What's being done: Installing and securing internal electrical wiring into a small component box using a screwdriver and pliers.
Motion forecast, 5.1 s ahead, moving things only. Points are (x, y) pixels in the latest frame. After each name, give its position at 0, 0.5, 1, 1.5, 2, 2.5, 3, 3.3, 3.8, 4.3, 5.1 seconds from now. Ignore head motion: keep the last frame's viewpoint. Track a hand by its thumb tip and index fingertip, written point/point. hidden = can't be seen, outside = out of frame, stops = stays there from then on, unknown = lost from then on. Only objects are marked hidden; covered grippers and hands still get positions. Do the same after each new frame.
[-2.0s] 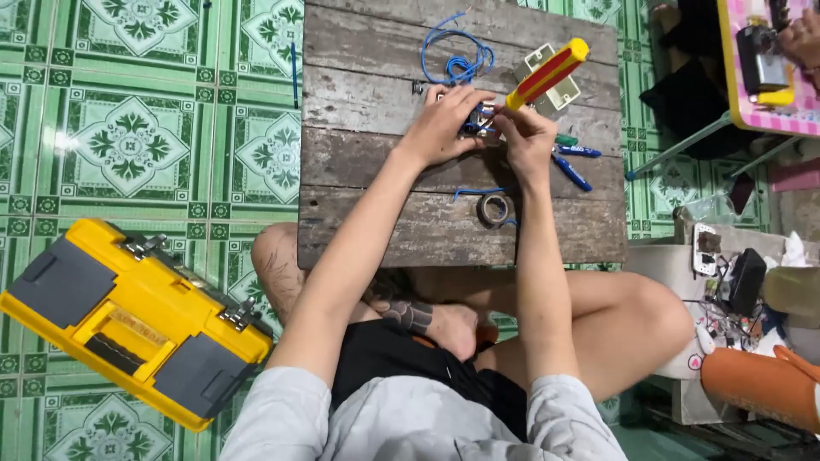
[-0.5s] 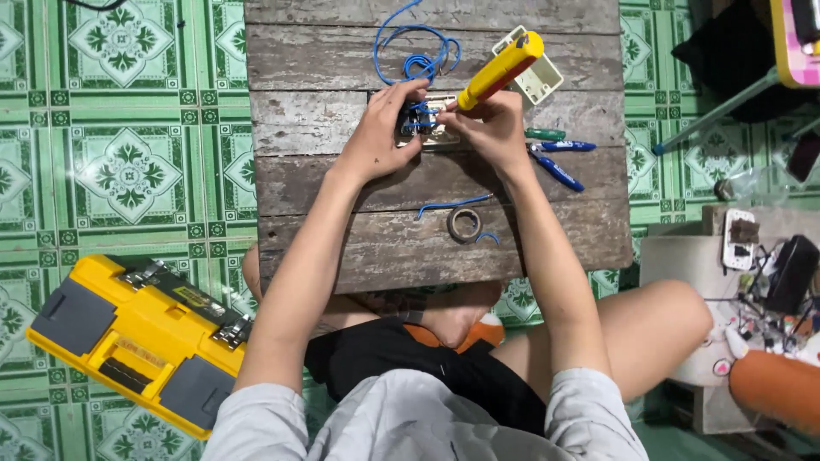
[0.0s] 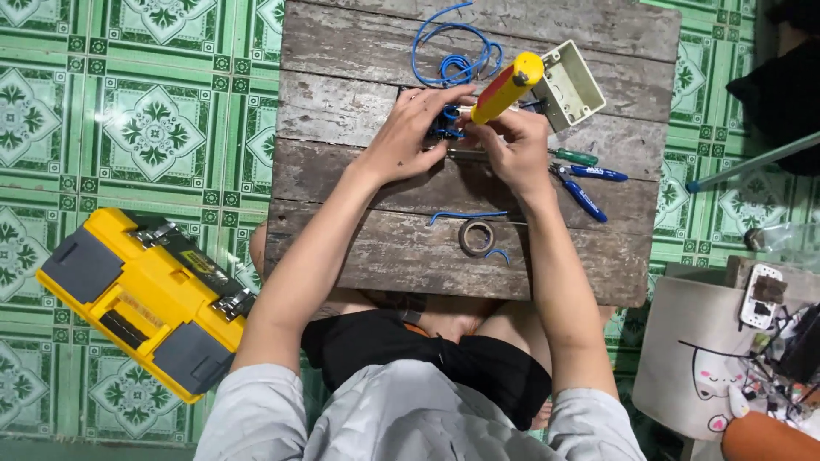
yellow and red screwdriver: (506, 88) (510, 98) (597, 55) (590, 51) (597, 50) (610, 46) (632, 54) (703, 118) (717, 143) (603, 184) (590, 165)
left hand: (444, 142)/(471, 87) (442, 145)/(472, 88) (455, 139)/(452, 127) (452, 127)/(456, 119) (431, 129)/(454, 123) (460, 133)/(455, 129) (463, 135)/(466, 132) (466, 159)/(463, 135) (448, 153)/(454, 133) (445, 152)/(458, 127) (455, 143)/(454, 105)
right hand: (473, 120)/(466, 128) (467, 128)/(471, 120) (519, 101)/(516, 100) (498, 100)/(499, 101) (497, 101)/(499, 104) (501, 100)/(499, 100) (499, 100)/(499, 99) (539, 96)/(539, 90) (556, 118)/(558, 95) (563, 167)/(577, 146) (559, 167)/(562, 159)

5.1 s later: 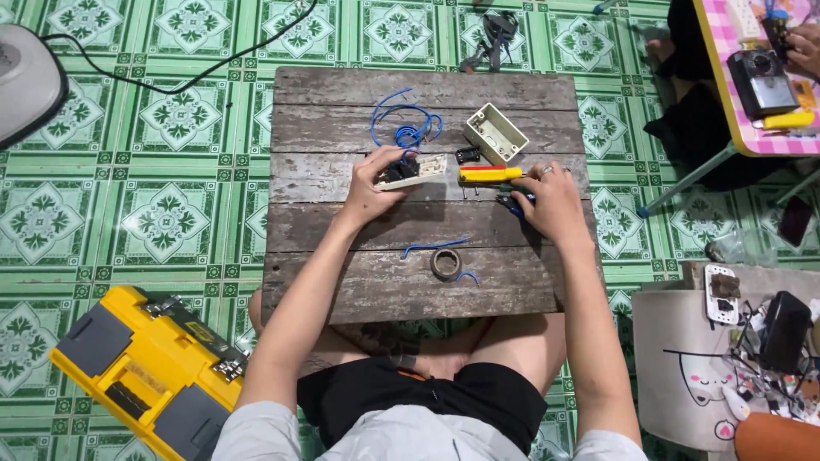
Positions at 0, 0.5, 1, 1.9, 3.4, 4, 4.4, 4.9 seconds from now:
small green screwdriver: hidden (538, 151) (483, 158) (468, 169) (468, 172) stops
left hand: (422, 184)/(415, 154) (424, 180)/(412, 155) (418, 166)/(407, 150) (419, 169)/(412, 148) (392, 166)/(418, 151) (404, 164)/(415, 150) stops
right hand: (516, 194)/(516, 187) (522, 149)/(525, 145) (479, 157)/(475, 155) (463, 167)/(460, 166) (450, 170)/(444, 166) (446, 172)/(455, 145) (450, 175)/(462, 141) (454, 170)/(463, 136)

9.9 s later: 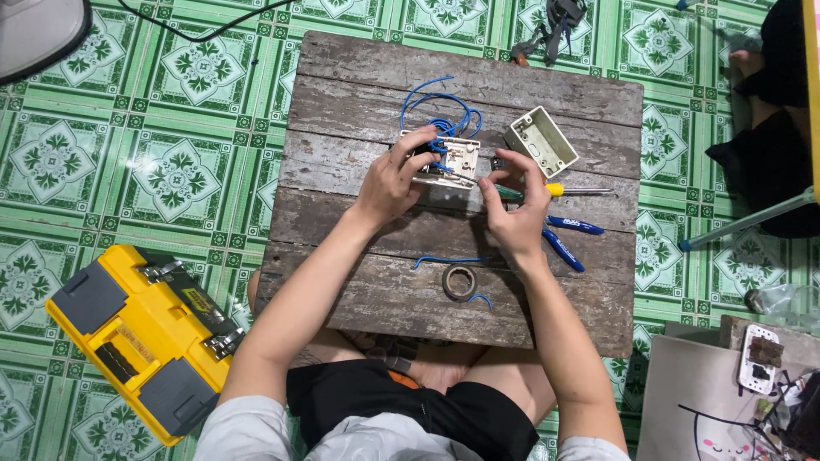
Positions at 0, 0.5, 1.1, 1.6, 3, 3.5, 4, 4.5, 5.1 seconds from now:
small green screwdriver: (506, 192) (502, 182) (495, 184) stops
cream switch plate with blue wiring: (443, 160) (443, 157) (458, 164) (459, 160) (460, 161) (460, 159) (460, 154) stops
left hand: (420, 163)/(442, 152) (445, 176)/(432, 154) (447, 188)/(446, 168) (443, 172)/(440, 165) (442, 166)/(438, 169) (442, 165)/(439, 168) (439, 163)/(442, 161) (441, 172)/(443, 166) (443, 173)/(441, 166)
right hand: (482, 175)/(498, 149) (513, 161)/(505, 146) (470, 172)/(473, 183) (471, 169)/(471, 180) (471, 171)/(471, 176) (471, 172)/(469, 175) (474, 169)/(477, 173) stops

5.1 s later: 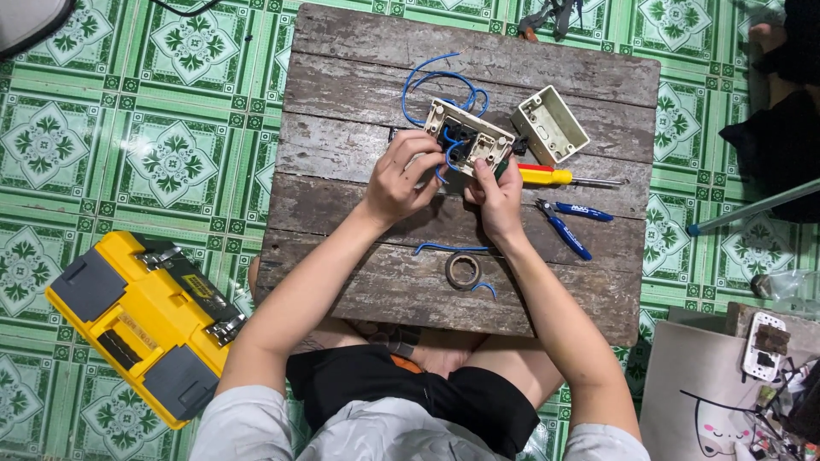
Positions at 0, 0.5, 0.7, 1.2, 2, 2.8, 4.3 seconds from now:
cream switch plate with blue wiring: (468, 138) (464, 139) (463, 141) (462, 142) (454, 142) (435, 116) (447, 121)
left hand: (448, 162)/(446, 155) (449, 158)/(443, 156) (442, 157)/(443, 155) (445, 151)/(444, 153) (442, 153)/(412, 93) (422, 113)/(422, 97) (439, 127)/(435, 98)

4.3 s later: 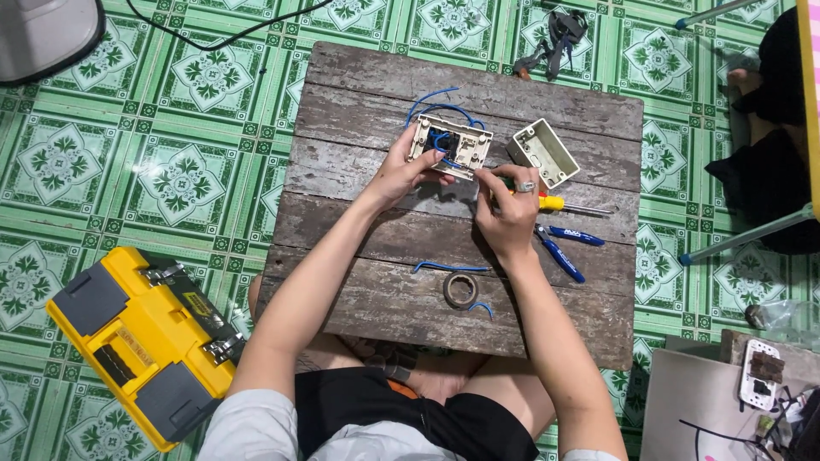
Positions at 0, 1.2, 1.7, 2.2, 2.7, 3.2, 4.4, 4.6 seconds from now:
right hand: (484, 177)/(475, 172) (483, 180)/(482, 173) (496, 184)/(496, 174) (479, 182)/(482, 174) (482, 178)/(485, 171) (474, 184)/(482, 174) (470, 186)/(483, 167) (480, 182)/(484, 176)

